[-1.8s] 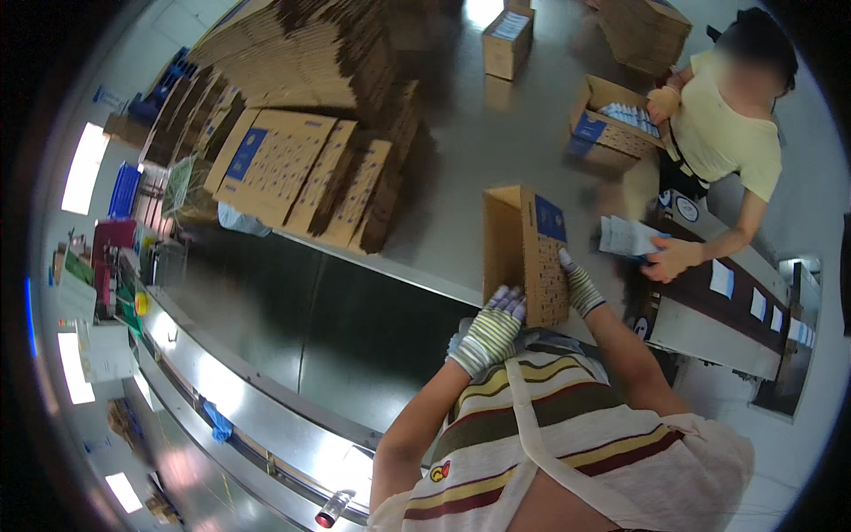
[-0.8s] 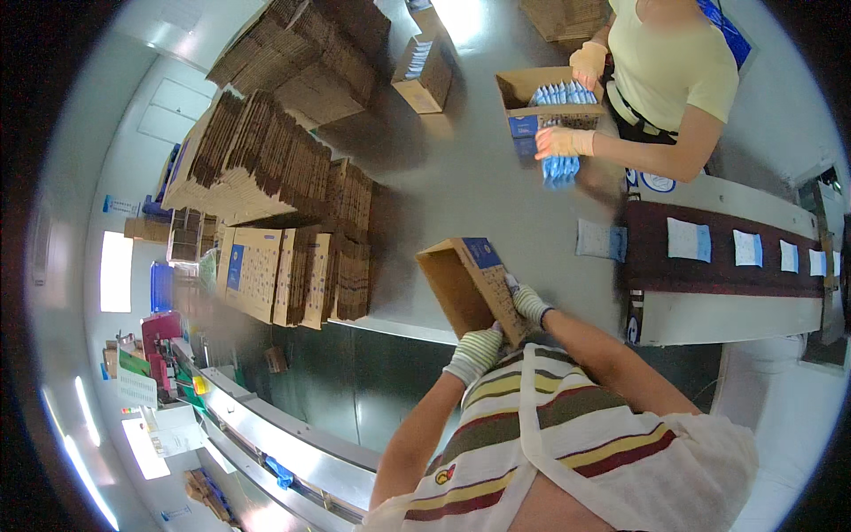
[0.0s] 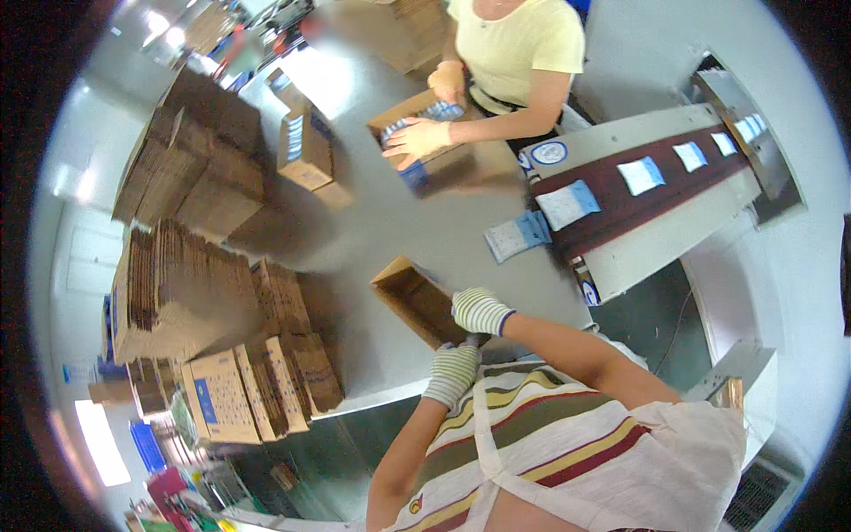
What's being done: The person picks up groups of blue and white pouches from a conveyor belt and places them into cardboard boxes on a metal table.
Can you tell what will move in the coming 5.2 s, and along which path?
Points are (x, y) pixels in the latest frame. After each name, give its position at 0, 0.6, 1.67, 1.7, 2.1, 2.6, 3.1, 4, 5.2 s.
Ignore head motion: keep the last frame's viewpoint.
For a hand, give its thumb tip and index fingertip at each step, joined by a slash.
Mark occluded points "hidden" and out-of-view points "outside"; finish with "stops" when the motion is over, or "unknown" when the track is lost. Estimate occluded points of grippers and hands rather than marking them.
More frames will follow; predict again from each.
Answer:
brown cardboard box with blue label: (425, 306) (421, 319) (407, 334) (407, 335) (406, 334) (409, 329) (407, 335) (430, 351) (430, 351)
bunch of blue and white pouches: (516, 237) (516, 237) (510, 235) (509, 236) (506, 310) (496, 304) (518, 299) (444, 360) hidden
bunch of blue and white pouches: hidden hidden hidden hidden hidden hidden (513, 237) (513, 237) (499, 302)
left hand: (479, 349)/(473, 339) (478, 360)/(463, 338) (463, 368)/(452, 353) (463, 368)/(453, 355) (466, 364)/(449, 342) (466, 364)/(458, 338) (470, 360)/(460, 339) (423, 331)/(415, 323) (485, 345)/(479, 348)
right hand: (454, 310)/(463, 308) (449, 329)/(464, 322) (511, 224)/(494, 203) (510, 229)/(493, 206) (514, 319)/(500, 296) (489, 303)/(478, 282) (508, 287)/(497, 269) (456, 350)/(442, 341) (516, 313)/(503, 282)

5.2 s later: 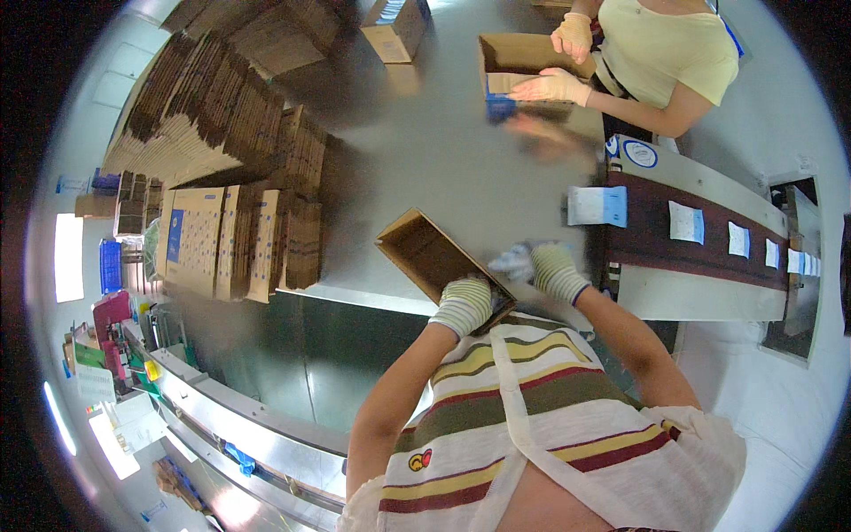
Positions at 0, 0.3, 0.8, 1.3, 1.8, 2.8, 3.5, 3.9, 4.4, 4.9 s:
brown cardboard box with blue label: (441, 266) (441, 266) (441, 266) (441, 266) (441, 266) (441, 266) (441, 266) (441, 266) (443, 279) (411, 162)
bunch of blue and white pouches: (521, 261) (467, 246) (444, 280) (459, 280) (464, 282) (460, 284) hidden hidden (456, 278) (456, 278)
bunch of blue and white pouches: hidden (574, 207) (574, 207) (574, 207) (574, 207) (557, 222) (427, 238) (423, 259) (435, 243) (435, 243)
left hand: (488, 295)/(479, 294) (491, 281)/(489, 275) (433, 251)/(433, 242) (456, 253)/(453, 247) (471, 279)/(457, 258) (467, 279)/(453, 262) (476, 270)/(475, 252) (495, 278)/(491, 254) (458, 308)/(439, 290) (404, 249)/(391, 232)
right hand: (529, 280)/(534, 243) (468, 263)/(455, 231) (451, 269)/(441, 249) (512, 282)/(522, 240) (606, 197)/(609, 184) (562, 224)/(573, 215) (431, 256)/(420, 233) (441, 248)/(432, 222) (509, 330)/(498, 320) (432, 224)/(432, 217)

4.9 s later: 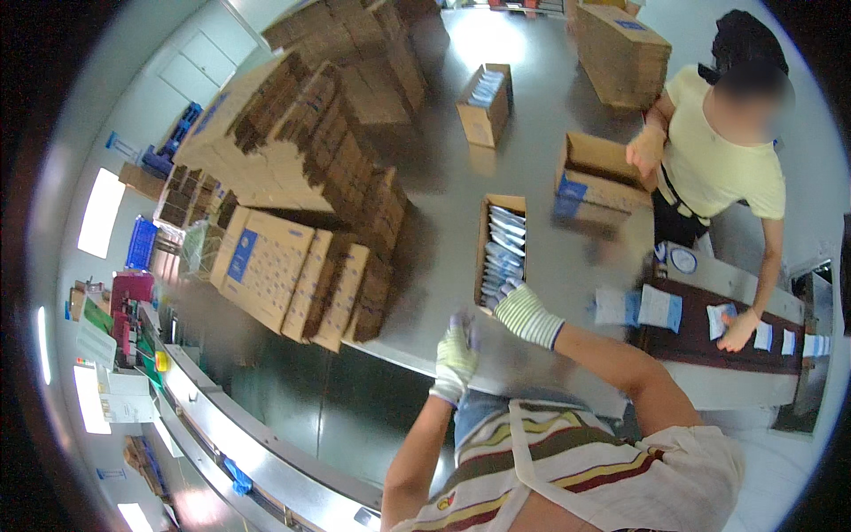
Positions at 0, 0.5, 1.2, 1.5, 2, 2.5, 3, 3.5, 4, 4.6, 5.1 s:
brown cardboard box with blue label: (501, 253) (499, 111) stops
brown cardboard box with blue label: (266, 269) (266, 269) (287, 298) (385, 338) (506, 362) (509, 351) (521, 348) (521, 347) (528, 316) (500, 338) (521, 339)
left hand: (475, 328)/(467, 310) (402, 350)/(400, 330) (344, 302)/(346, 285) (396, 421)/(392, 412) (430, 338)/(398, 331) (462, 357)/(436, 322) (521, 347)/(496, 361) (524, 358)/(523, 336) (526, 356)/(521, 334) (446, 375)/(431, 356) (488, 394)/(491, 363)
right hand: (502, 309)/(502, 302) (477, 135)/(475, 120) (551, 340)/(549, 324) (566, 280)/(561, 266) (578, 318)/(573, 329) (558, 354)/(568, 325) (543, 357)/(549, 344) (549, 337)/(546, 328) (555, 343)/(575, 306) (499, 369)/(502, 355) (501, 371)/(516, 358)

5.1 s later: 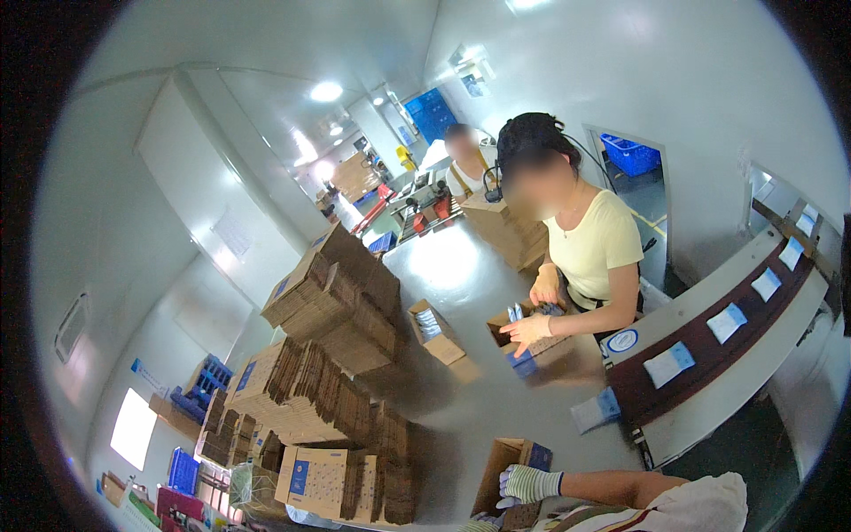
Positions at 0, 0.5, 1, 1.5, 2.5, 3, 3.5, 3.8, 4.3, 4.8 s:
brown cardboard box with blue label: (512, 479) (500, 485) (490, 478) stops
left hand: (508, 529)/(501, 506) (523, 526)/(521, 519) (538, 511)/(528, 517) (538, 515)/(530, 517) (535, 517)/(526, 517) (535, 516)/(527, 517) (536, 514)/(526, 516) (533, 516)/(526, 511) stops
right hand: (502, 506)/(513, 493) (506, 494)/(504, 475) (512, 497)/(504, 480) (513, 496)/(504, 482) (512, 496)/(503, 483) (512, 495)/(504, 482) (512, 496)/(503, 483) (515, 490)/(508, 471) (659, 361)/(645, 350) (599, 402)/(589, 391)

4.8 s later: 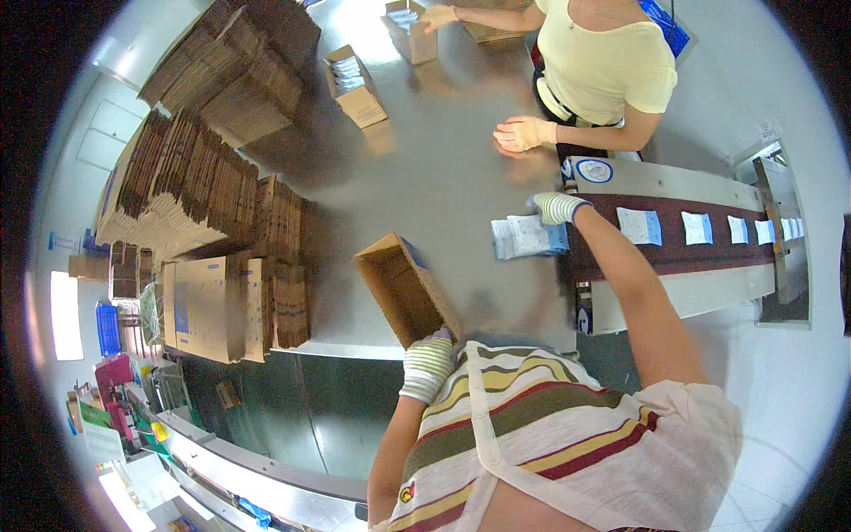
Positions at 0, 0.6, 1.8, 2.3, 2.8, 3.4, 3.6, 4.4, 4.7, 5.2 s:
brown cardboard box with blue label: (407, 293) (404, 292) (414, 319) stops
bunch of blue and white pouches: (529, 237) (490, 310) (410, 341) (440, 342) (452, 355) hidden hidden (456, 350) stops
bunch of blue and white pouches: hidden hidden (529, 243) (529, 243) (532, 235) (509, 285) (494, 304) (403, 297) (419, 313) (435, 316)
left hand: (456, 348)/(445, 342) (457, 347)/(442, 334) (392, 293)/(388, 278) (437, 302)/(435, 293) (457, 330)/(454, 325) (461, 337)/(452, 328) (463, 334)/(456, 325) (437, 321)/(433, 311) (405, 282)/(400, 274) (429, 287)/(426, 288)
right hand: (541, 227)/(530, 208) (496, 324)/(493, 303) (443, 334)/(419, 299) (489, 314)/(492, 276) (549, 212)/(549, 204) (514, 300)/(510, 270) (505, 319)/(503, 293) (428, 301)/(419, 279) (436, 324)/(422, 267) (494, 306)/(498, 278)

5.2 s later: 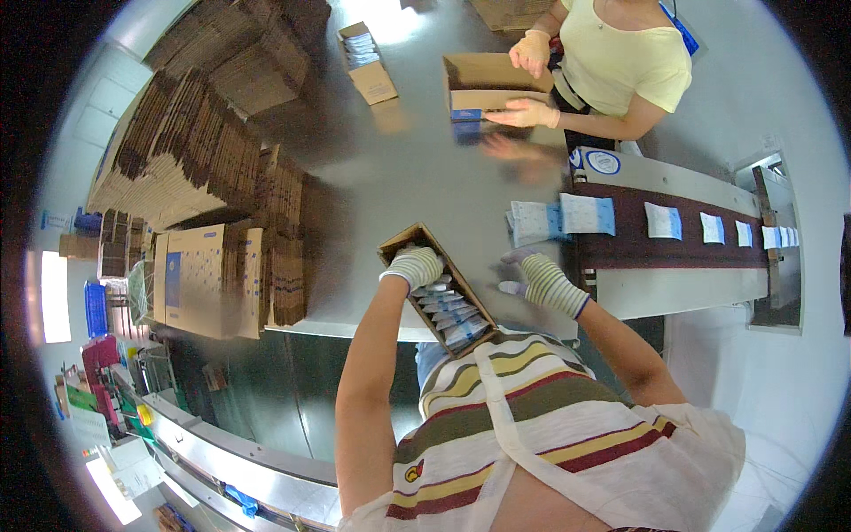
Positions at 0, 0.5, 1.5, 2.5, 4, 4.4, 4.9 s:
brown cardboard box with blue label: (436, 289) (436, 289) (436, 289) (436, 289) (401, 202) (397, 54) (383, 14)
bunch of blue and white pouches: (539, 222) (539, 222) (486, 246) (414, 264) (414, 264) hidden hidden
left hand: (435, 265)/(430, 266) (446, 283)/(436, 282) (452, 291)/(443, 282) (438, 327)/(409, 323) (395, 297)/(387, 283) (374, 334)/(367, 325) (239, 253)/(210, 222)
right hand: (503, 287)/(508, 259) (561, 206)/(563, 189) (496, 232)/(479, 224) (474, 302)/(477, 275) (419, 268)/(423, 264) (366, 87)/(371, 74) (446, 258)/(442, 242)

